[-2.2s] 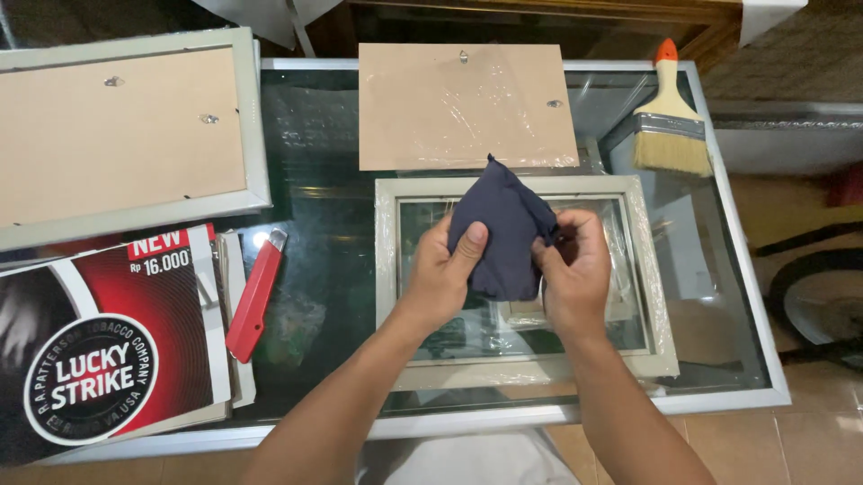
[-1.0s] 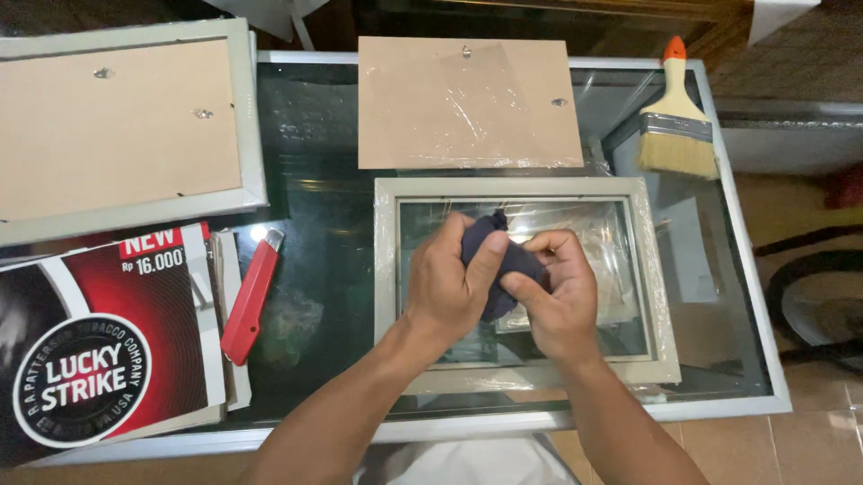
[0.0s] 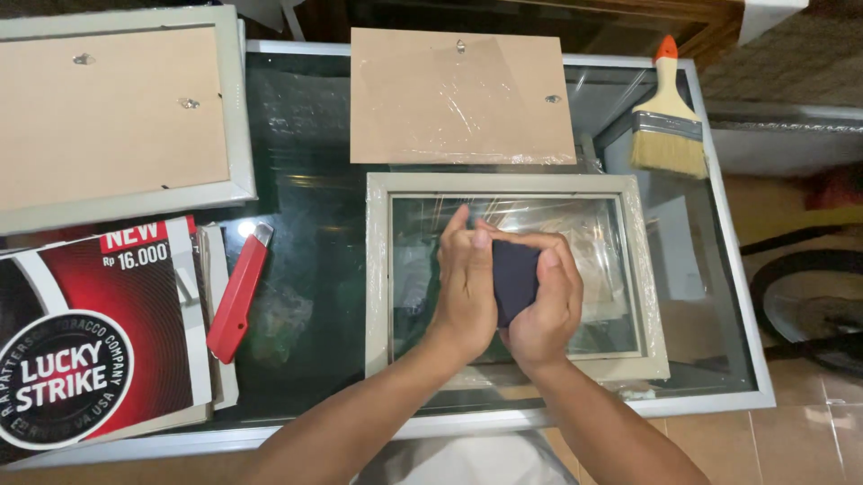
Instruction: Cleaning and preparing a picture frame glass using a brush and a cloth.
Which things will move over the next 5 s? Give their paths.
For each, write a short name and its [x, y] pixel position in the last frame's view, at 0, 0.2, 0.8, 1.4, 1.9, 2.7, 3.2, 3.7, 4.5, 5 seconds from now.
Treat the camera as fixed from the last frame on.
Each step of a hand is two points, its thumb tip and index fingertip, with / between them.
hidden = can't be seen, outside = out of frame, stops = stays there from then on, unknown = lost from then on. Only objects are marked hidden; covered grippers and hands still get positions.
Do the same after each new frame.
dark navy cloth: [514, 279] [516, 281] [528, 295] [541, 237] [580, 233] [521, 226] [424, 239] [548, 289] [533, 299] [427, 285]
left hand: [482, 237]/[498, 240] [517, 269]/[529, 236] [503, 252]/[519, 218] [380, 189]/[380, 167] [377, 190]/[376, 176] [372, 191]/[377, 178] [369, 190]/[373, 176] [391, 194]/[378, 177] [380, 195]/[373, 175] [381, 201]/[372, 181]
right hand: [543, 251]/[503, 244] [540, 246]/[497, 250] [543, 308]/[541, 260] [532, 243]/[548, 220] [573, 241]/[596, 222] [506, 239]/[510, 224] [440, 268]/[411, 227] [571, 320]/[532, 285] [559, 335]/[516, 295] [449, 313]/[411, 280]

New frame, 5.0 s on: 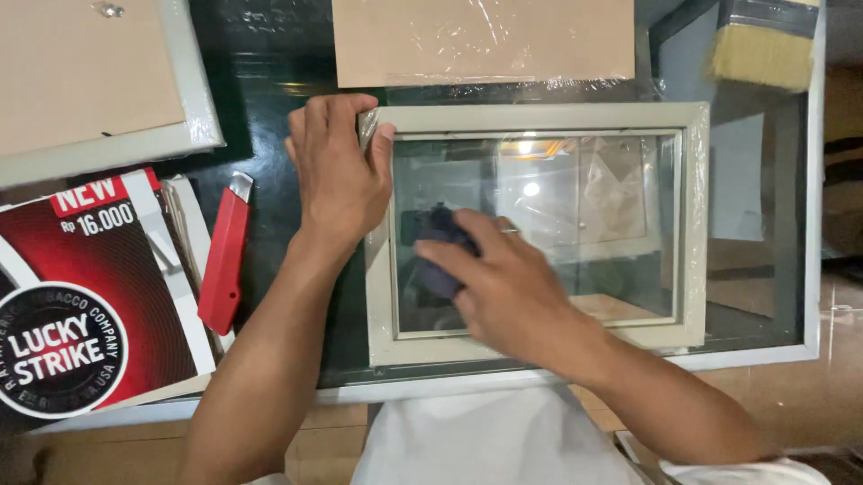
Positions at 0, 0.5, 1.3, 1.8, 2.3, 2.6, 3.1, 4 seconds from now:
dark navy cloth: [444, 252] [678, 218] [662, 184] [449, 298] [675, 265] [421, 236] [638, 213] [401, 178]
left hand: [383, 131]/[370, 103] [386, 131]/[373, 106] [381, 126]/[369, 100] [384, 131]/[367, 106] [383, 126]/[367, 103] [381, 129]/[367, 105] [381, 130]/[365, 106] [367, 120]/[368, 98]
right hand: [469, 287]/[423, 247] [677, 252]/[676, 192] [664, 219]/[654, 163] [483, 318]/[429, 297] [681, 298]/[664, 251] [456, 266]/[404, 229] [646, 244]/[637, 191] [430, 204]/[391, 168]

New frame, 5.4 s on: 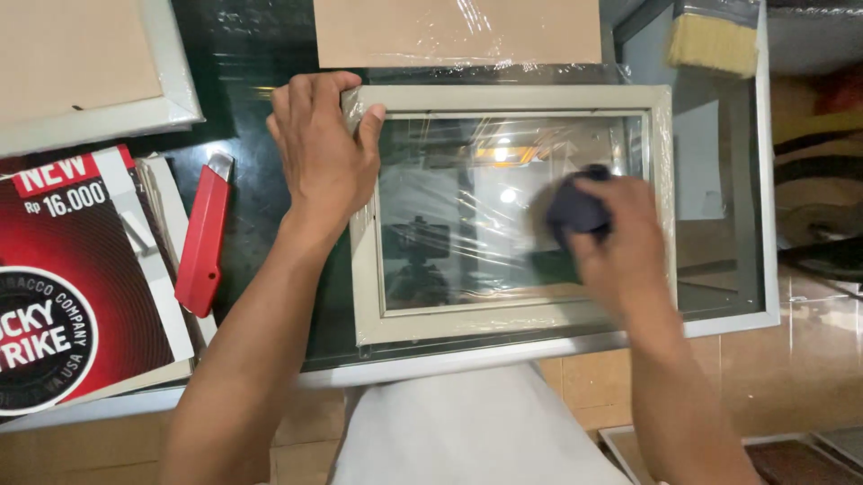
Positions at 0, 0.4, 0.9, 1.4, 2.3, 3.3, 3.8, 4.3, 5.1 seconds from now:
dark navy cloth: [580, 209] [396, 162] [590, 153] [388, 213] [679, 130] [577, 213] [817, 176] [844, 189] [844, 189]
paintbrush with orange-tipped handle: [715, 30] [715, 30] [715, 30] [715, 30] [715, 30] [715, 30] [715, 30] outside [509, 125]
left hand: [374, 111]/[353, 83] [369, 109]/[350, 78] [369, 103]/[355, 80] [352, 102]/[354, 78] [358, 99]/[343, 74] [355, 99]/[339, 73] [346, 98]/[333, 60] [322, 96]/[319, 75] [355, 122]/[347, 91]
right hand: [581, 235]/[581, 187] [399, 186]/[396, 144] [591, 181]/[595, 135] [448, 217]/[388, 202] [650, 154]/[636, 114] [558, 231]/[552, 165] [722, 193]/[737, 128] [656, 19]/outside [463, 207]/[486, 115]

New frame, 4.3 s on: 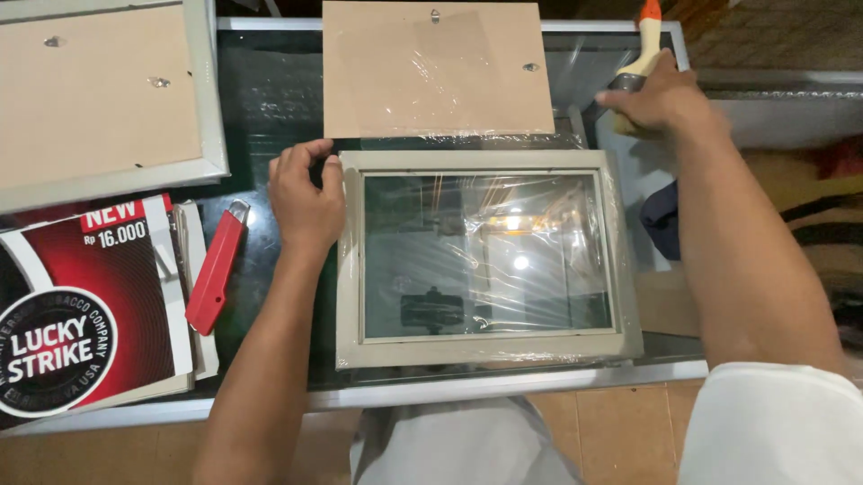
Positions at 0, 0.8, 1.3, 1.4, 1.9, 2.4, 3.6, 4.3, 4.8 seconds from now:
paintbrush with orange-tipped handle: [642, 73] [466, 181] [631, 178] [595, 176] [455, 256] [642, 245] [621, 122] [517, 173] [526, 377]
left hand: [330, 163]/[328, 149] [356, 182]/[351, 160] [357, 181]/[346, 163] [357, 183]/[346, 163] [358, 183]/[347, 163] [350, 176]/[341, 157] [354, 177]/[345, 157] [359, 182]/[346, 163] [360, 181]/[348, 160]
right hand: [603, 101]/[666, 61] [439, 247]/[452, 174] [615, 230]/[635, 132] [567, 232]/[567, 164] [440, 313]/[447, 249] [614, 301]/[640, 240] [608, 150]/[604, 119] [510, 194]/[514, 181] [524, 391]/[495, 373]

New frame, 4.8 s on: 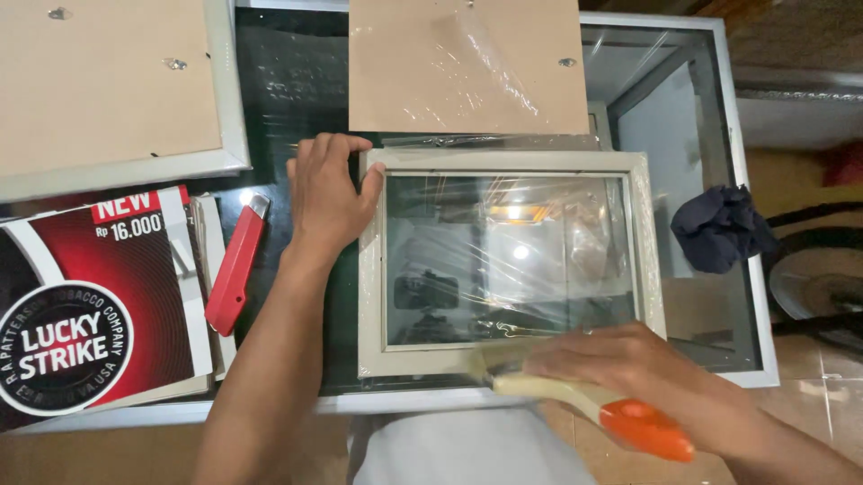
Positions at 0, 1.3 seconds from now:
paintbrush with orange-tipped handle: [560, 387] [724, 79]
left hand: [379, 172]/[366, 150] [234, 174]/[205, 131]
right hand: [554, 399]/[523, 380] [768, 68]/[744, 71]

